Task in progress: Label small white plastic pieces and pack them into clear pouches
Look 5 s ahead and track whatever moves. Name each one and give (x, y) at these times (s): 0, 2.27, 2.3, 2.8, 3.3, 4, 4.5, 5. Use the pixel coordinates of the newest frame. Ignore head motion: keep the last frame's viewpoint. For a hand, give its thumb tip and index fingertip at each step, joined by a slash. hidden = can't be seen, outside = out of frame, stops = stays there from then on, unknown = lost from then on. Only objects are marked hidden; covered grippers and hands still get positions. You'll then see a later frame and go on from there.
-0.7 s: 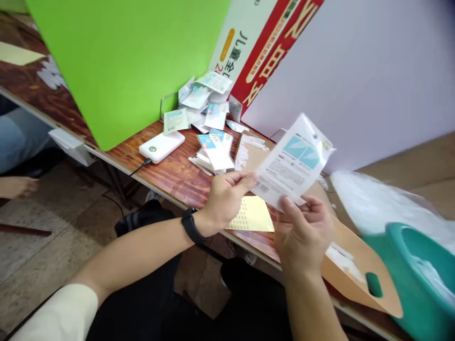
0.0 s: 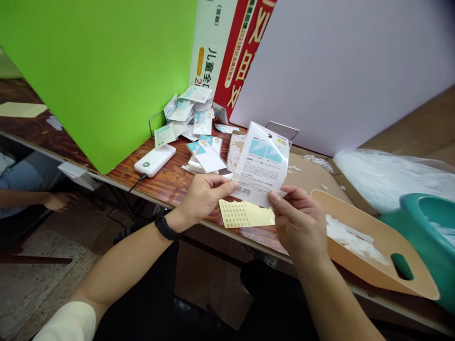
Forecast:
clear pouch with teal and white card: (261, 166) hidden hidden hidden (263, 182) (273, 179) (265, 180) (265, 187)

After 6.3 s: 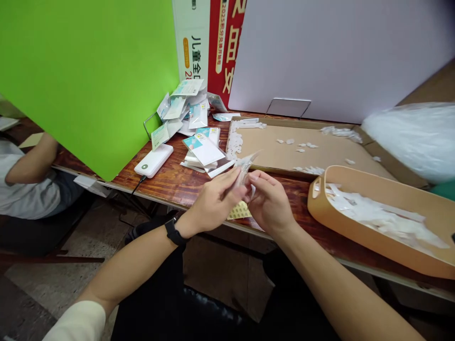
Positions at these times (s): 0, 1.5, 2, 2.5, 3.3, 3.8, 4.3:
clear pouch with teal and white card: (243, 169) hidden hidden (151, 56) hidden hidden hidden

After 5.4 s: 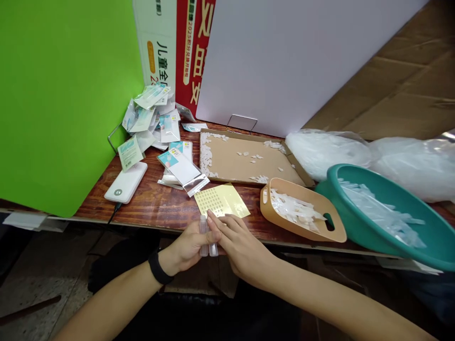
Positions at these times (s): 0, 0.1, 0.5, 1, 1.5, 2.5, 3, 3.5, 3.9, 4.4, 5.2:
pair of clear plastic tubes: (208, 238) (208, 233) (202, 228) (209, 228) (213, 226) (210, 211) (216, 211) (208, 209) (206, 207) (206, 211) (213, 211)
small white plastic piece: hidden hidden hidden hidden hidden hidden (240, 207) (223, 206) (220, 204) (219, 208) (227, 217)
left hand: (223, 231)/(228, 224) (221, 225)/(224, 218) (224, 227)/(208, 237) (231, 229)/(217, 237) (232, 227)/(221, 235) (224, 211)/(218, 217) (234, 206)/(231, 206) (223, 199)/(222, 206) (218, 198)/(220, 205) (224, 204)/(219, 208) (222, 207)/(212, 220)
right hand: (227, 247)/(202, 220) (225, 237)/(204, 211) (234, 155)/(236, 151) (224, 158)/(226, 158) (218, 174)/(215, 174) (219, 214)/(214, 213) (238, 209)/(241, 209) (226, 210)/(225, 204) (221, 207)/(223, 204) (218, 211)/(218, 208) (230, 220)/(231, 218)

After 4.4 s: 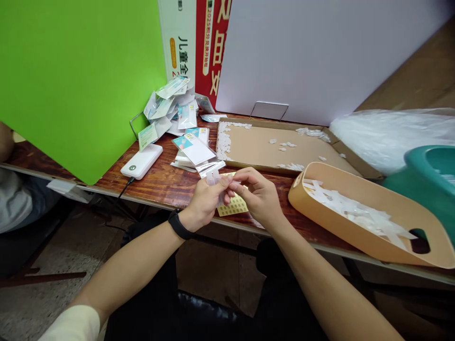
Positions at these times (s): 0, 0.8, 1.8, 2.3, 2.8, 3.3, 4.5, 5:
pair of clear plastic tubes: (215, 184) (224, 185) (224, 193) (229, 209) (216, 179) (222, 179) stops
small white plastic piece: (230, 182) (239, 190) (237, 190) (231, 209) hidden hidden hidden hidden
left hand: (236, 173)/(232, 184) (235, 181)/(221, 196) (229, 190)/(217, 201) (225, 205)/(219, 208) (230, 177)/(222, 189) (235, 179)/(232, 186) (234, 179)/(231, 186) (223, 166)/(227, 177)
right hand: (230, 183)/(230, 184) (243, 191)/(245, 194) (240, 191)/(238, 186) (232, 211)/(236, 214) (247, 187)/(243, 187) (242, 193)/(239, 194) stops

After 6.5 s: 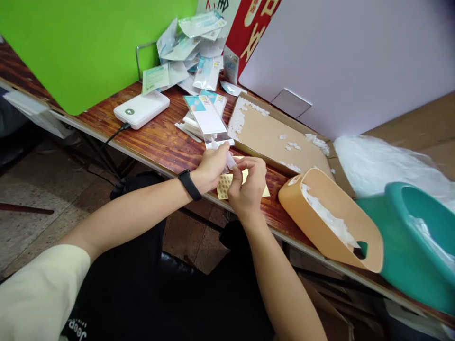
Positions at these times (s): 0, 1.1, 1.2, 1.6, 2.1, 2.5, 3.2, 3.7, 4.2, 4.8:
pair of clear plastic tubes: (228, 158) (234, 157) (233, 158) (229, 162) (225, 166) (222, 151) (226, 150) (218, 148) (224, 154) (227, 162)
small white plastic piece: hidden hidden hidden hidden hidden (245, 143) (233, 163) (225, 167) (227, 172) (231, 176)
left hand: (229, 143)/(229, 152) (254, 164)/(245, 168) (254, 164)/(244, 170) unknown
right hand: (236, 167)/(236, 171) (306, 128)/(303, 127) (297, 132)/(293, 130) (332, 116)/(327, 115) (311, 128)/(309, 130) (249, 149)/(245, 141) (236, 167)/(235, 165) (230, 174)/(229, 166) (233, 178)/(230, 176) (235, 176)/(232, 184)

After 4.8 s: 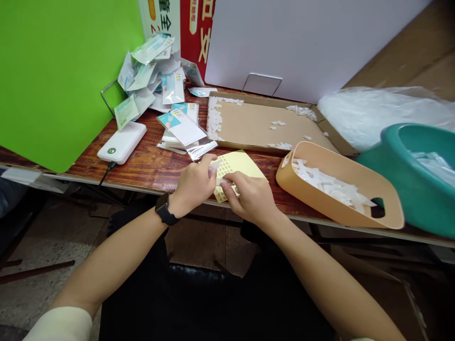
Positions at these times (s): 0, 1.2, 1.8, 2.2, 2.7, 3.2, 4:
pair of clear plastic tubes: (214, 168) hidden (223, 190) (226, 191) (204, 174) (176, 153) (215, 183)
small white plastic piece: (221, 181) (225, 190) hidden hidden hidden hidden hidden
left hand: (214, 167)/(216, 157) (215, 176)/(224, 161) (219, 180)/(225, 162) (221, 183)/(229, 164) (216, 185)/(226, 167) (191, 136)/(189, 151) (222, 189)/(221, 157)
right hand: (223, 181)/(226, 187) (227, 187)/(224, 187) (226, 186)/(233, 200) (226, 185)/(234, 205) (217, 191)/(228, 209) (234, 165)/(223, 185) (236, 175)/(227, 174)

